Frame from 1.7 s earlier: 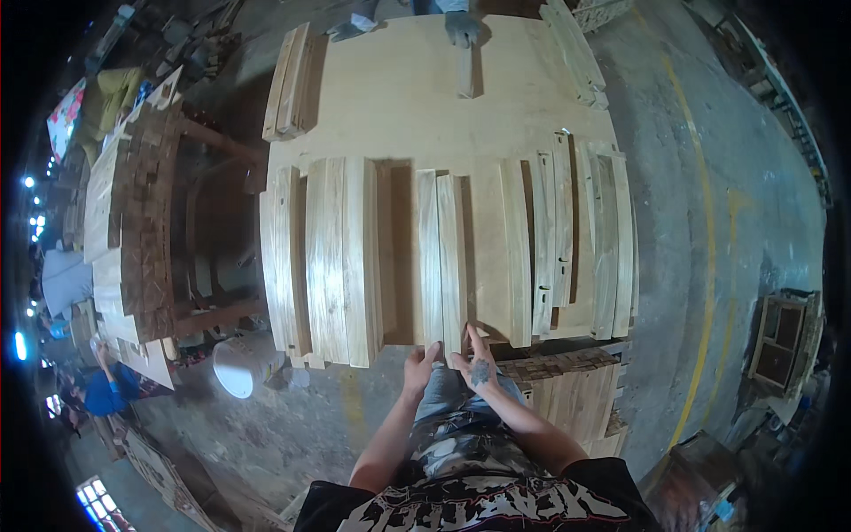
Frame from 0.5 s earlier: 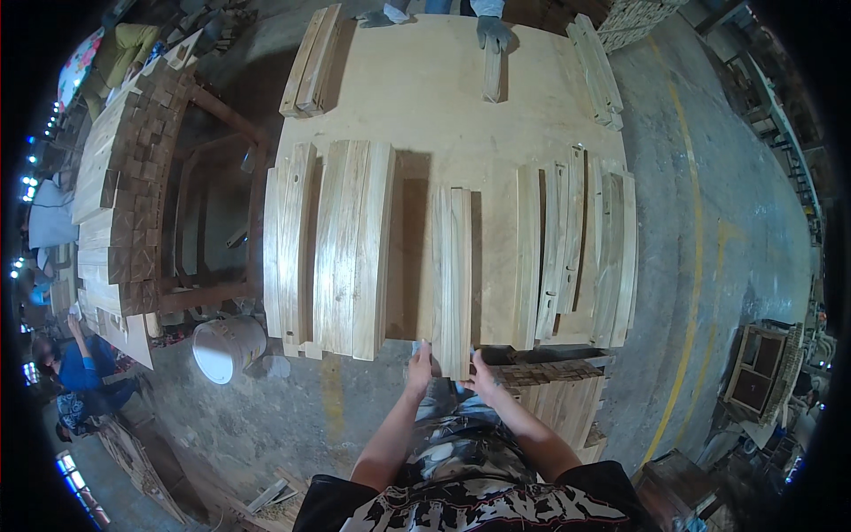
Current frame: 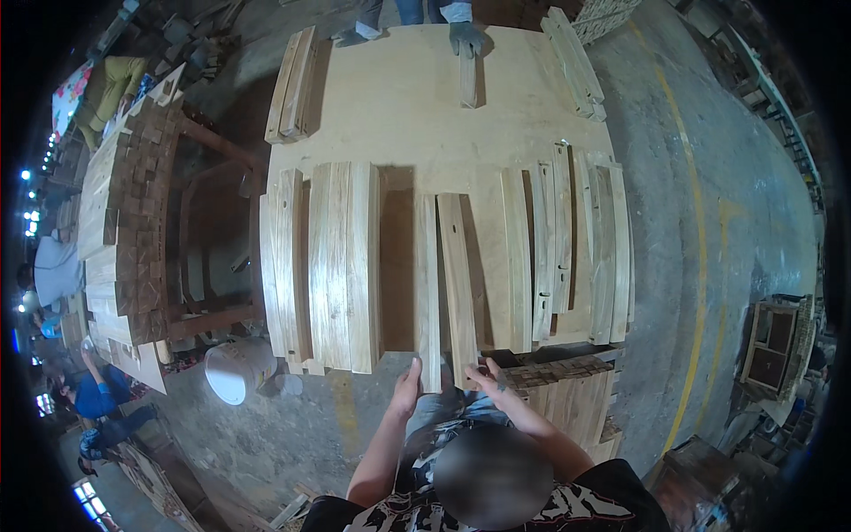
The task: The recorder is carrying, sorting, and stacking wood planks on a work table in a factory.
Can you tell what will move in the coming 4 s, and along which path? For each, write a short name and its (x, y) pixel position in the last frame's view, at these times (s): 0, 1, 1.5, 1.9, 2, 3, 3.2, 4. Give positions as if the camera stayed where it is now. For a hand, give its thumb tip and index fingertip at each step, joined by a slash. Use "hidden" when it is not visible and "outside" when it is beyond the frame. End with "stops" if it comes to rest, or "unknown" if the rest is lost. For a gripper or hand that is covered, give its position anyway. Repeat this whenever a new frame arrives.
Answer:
pale wood plank with mortise slots: (428, 293) (452, 305) (312, 388) (146, 419) (139, 415) (100, 334) (101, 324) (92, 336)
pale wood plank with mortise slots: (459, 290) (465, 302) (331, 374) (148, 410) (140, 405) (99, 324) (101, 315) (91, 324)
left hand: (416, 360)/(434, 366) (457, 361)/(454, 350) (379, 375)/(348, 324) (170, 420)/(152, 406) (154, 415)/(142, 405) (137, 319)/(117, 317) (130, 316)/(114, 313) (355, 326)/(346, 315)
right hand: (468, 365)/(470, 361) (456, 330)/(482, 293) (406, 336)/(394, 281) (507, 325)/(506, 298) (526, 321)/(525, 300) (462, 399)/(465, 398) (447, 395)/(447, 396) (535, 348)/(533, 340)

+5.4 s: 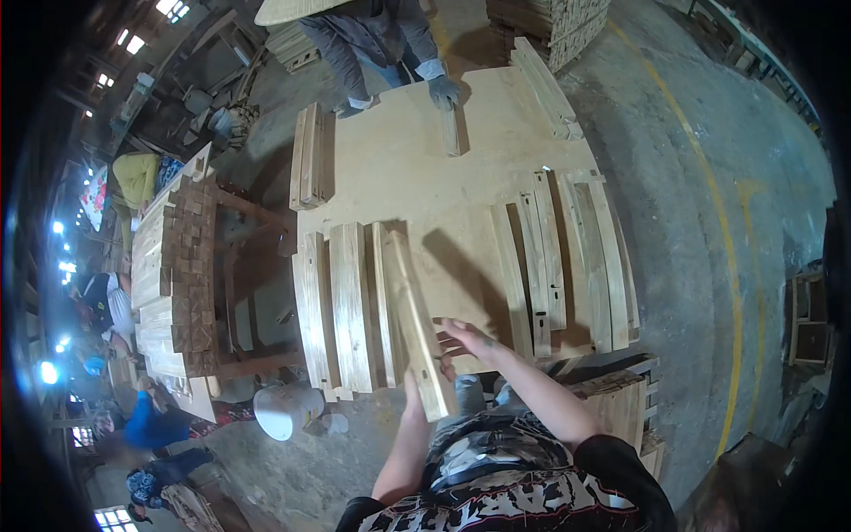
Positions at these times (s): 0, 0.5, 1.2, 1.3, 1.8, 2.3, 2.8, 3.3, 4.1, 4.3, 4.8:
pale straight wood plank: (418, 323) (449, 320) (428, 306) (424, 305) (434, 308) (438, 309) (438, 309) (435, 310) stops
pale wood plank with slotted ends: (536, 275) (536, 275) (536, 275) (536, 275) (526, 265) (541, 266) (543, 273) (547, 268) (509, 313) (499, 353) (478, 355)
left hand: (419, 354)/(438, 349) (408, 355)/(388, 325) (437, 370)/(420, 374) (434, 365)/(417, 368) (442, 364)/(428, 369) (440, 371)/(426, 377) (443, 366)/(426, 368) (434, 367)/(420, 373) (475, 375)/(457, 346) (446, 404)/(440, 365) (361, 358)/(352, 349)
right hand: (449, 322)/(440, 328) (480, 337)/(464, 303) (533, 347)/(549, 322) (527, 362)/(543, 338) (515, 363)/(527, 331) (544, 362)/(562, 334) (521, 367)/(541, 348) (550, 343)/(570, 332) (533, 365)/(536, 338) (554, 345)/(541, 310) (549, 408)/(562, 391)

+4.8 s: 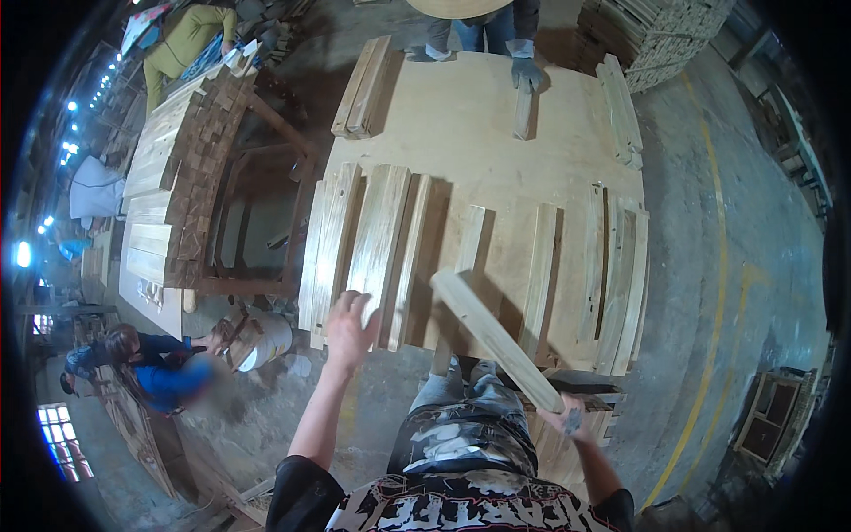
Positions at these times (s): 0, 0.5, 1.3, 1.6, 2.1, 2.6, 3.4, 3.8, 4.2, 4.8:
pale wood plank with slotted ends: (497, 342) (499, 290) (501, 292) (503, 295) (500, 294) (502, 285) (572, 295) stops
light grained wood plank: hidden hidden hidden hidden hidden hidden (386, 246) (374, 235) (371, 230) (448, 274)
narrow pale wood plank: (410, 262) (410, 262) (410, 262) (410, 262) (410, 262) (410, 262) (410, 262) (410, 262) (410, 262) (439, 247)
left hand: (375, 312)/(369, 299) (399, 330)/(395, 323) (428, 346)/(418, 328) (413, 330)/(404, 317) (467, 342)/(458, 325) (506, 300)/(481, 281) (440, 273)/(419, 258) (391, 285)/(355, 254) (386, 283)/(354, 251) (453, 293)/(429, 268)
right hand: (538, 411)/(552, 399) (475, 372)/(498, 372) (490, 369)/(504, 369) (499, 371)/(500, 376) (509, 377)/(508, 381) (573, 393)/(568, 393) (563, 410)/(558, 416) (556, 390)/(557, 387) (538, 398)/(537, 399) (530, 403)/(532, 400)

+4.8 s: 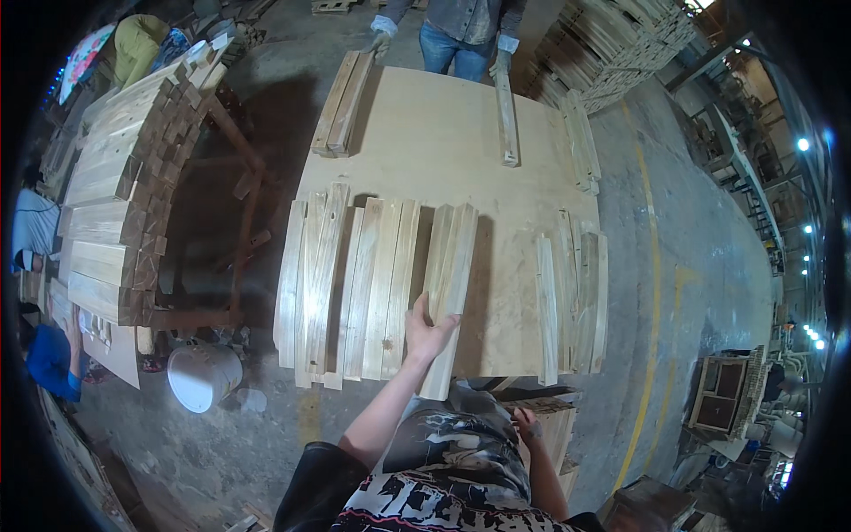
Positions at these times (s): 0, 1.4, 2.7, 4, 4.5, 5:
pale wood plank with slotted ends: (327, 266) (327, 266) (435, 322) (505, 337) (501, 328) (493, 312)
narrow pale wood plank: (435, 273) (430, 295) stops
left hand: (453, 317)/(423, 293) (331, 376)/(314, 369) (350, 414)/(337, 383) (517, 395)/(517, 396) (508, 389)/(504, 390) (503, 370)/(494, 368)
right hand: (518, 411)/(516, 409) (527, 421)/(526, 421) (508, 334)/(493, 326) (525, 347)/(510, 342) (519, 375)/(511, 377) (538, 379)/(528, 381)

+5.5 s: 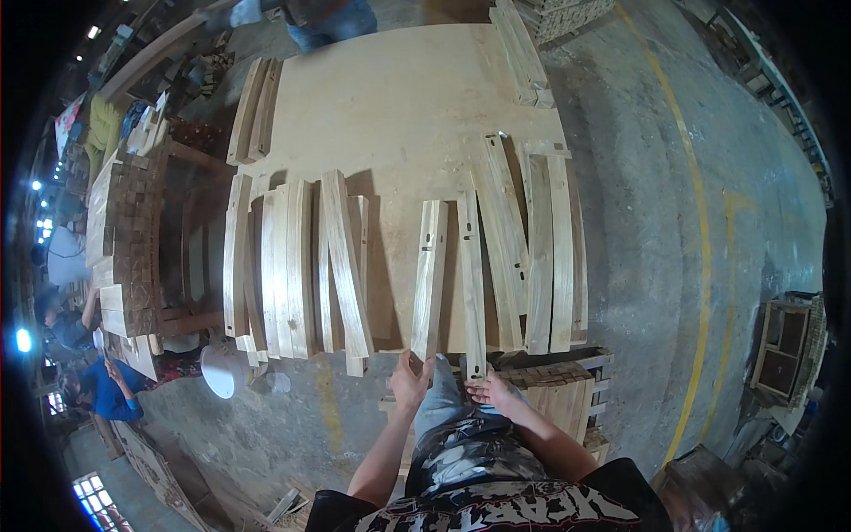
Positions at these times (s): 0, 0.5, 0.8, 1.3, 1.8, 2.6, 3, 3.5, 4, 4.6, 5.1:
pale wood plank with slotted ends: (472, 285) (476, 283) (479, 281) (473, 286) (468, 298) (470, 295) (458, 292) (461, 291) (462, 271) (438, 307) (228, 300)
pale wood plank with slotted ends: (428, 283) (433, 282) (428, 283) (439, 289) (440, 295) (438, 294) (438, 291) (432, 290) (441, 272) (420, 315) (217, 312)
left hand: (430, 362)/(410, 353) (439, 361)/(419, 354) (435, 358)/(417, 353) (432, 361)/(445, 370) (439, 369)/(440, 370) (425, 371)/(435, 372) (434, 361)/(443, 364) (432, 365)/(434, 368) (460, 367)/(441, 359) (433, 352)/(438, 338) (268, 323)/(254, 302)
right hand: (487, 367)/(471, 378) (485, 364)/(488, 358) (491, 362)/(490, 360) (484, 372)/(491, 367) (470, 372)/(467, 372) (480, 368)/(471, 371) (480, 358)/(465, 367) (465, 366)/(474, 365) (447, 330)/(482, 305) (438, 306)/(459, 272) (394, 268)/(410, 224)

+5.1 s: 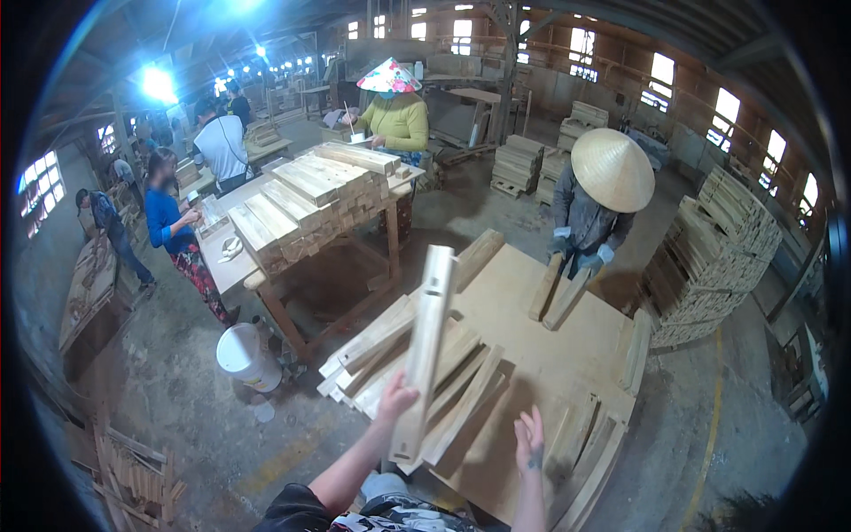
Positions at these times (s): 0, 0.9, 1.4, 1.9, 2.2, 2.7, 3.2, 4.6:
pale wood plank with slotted ends: (429, 355) (269, 219) (271, 212) (271, 212) hidden hidden hidden hidden
pale wood plank with slotted ends: (418, 352) (260, 224) (265, 216) (265, 216) hidden hidden hidden hidden
pale wood plank with a knot: (379, 332) (379, 332) (379, 332) (405, 333) (429, 359) (490, 423) (496, 432) (494, 447)
left hand: (411, 389)/(405, 368) (298, 242)/(285, 222) (317, 251)/(311, 240) (379, 359)/(374, 354) (405, 386)/(412, 392) (472, 444)/(471, 451) (470, 482)/(466, 451) (466, 467)/(467, 446)
right hand: (517, 426)/(536, 412) (465, 498)/(487, 502) (446, 500)/(467, 502) (457, 517)/(477, 519) (481, 517)/(499, 516) outside/(522, 528) outside/(518, 528) outside/(490, 531)

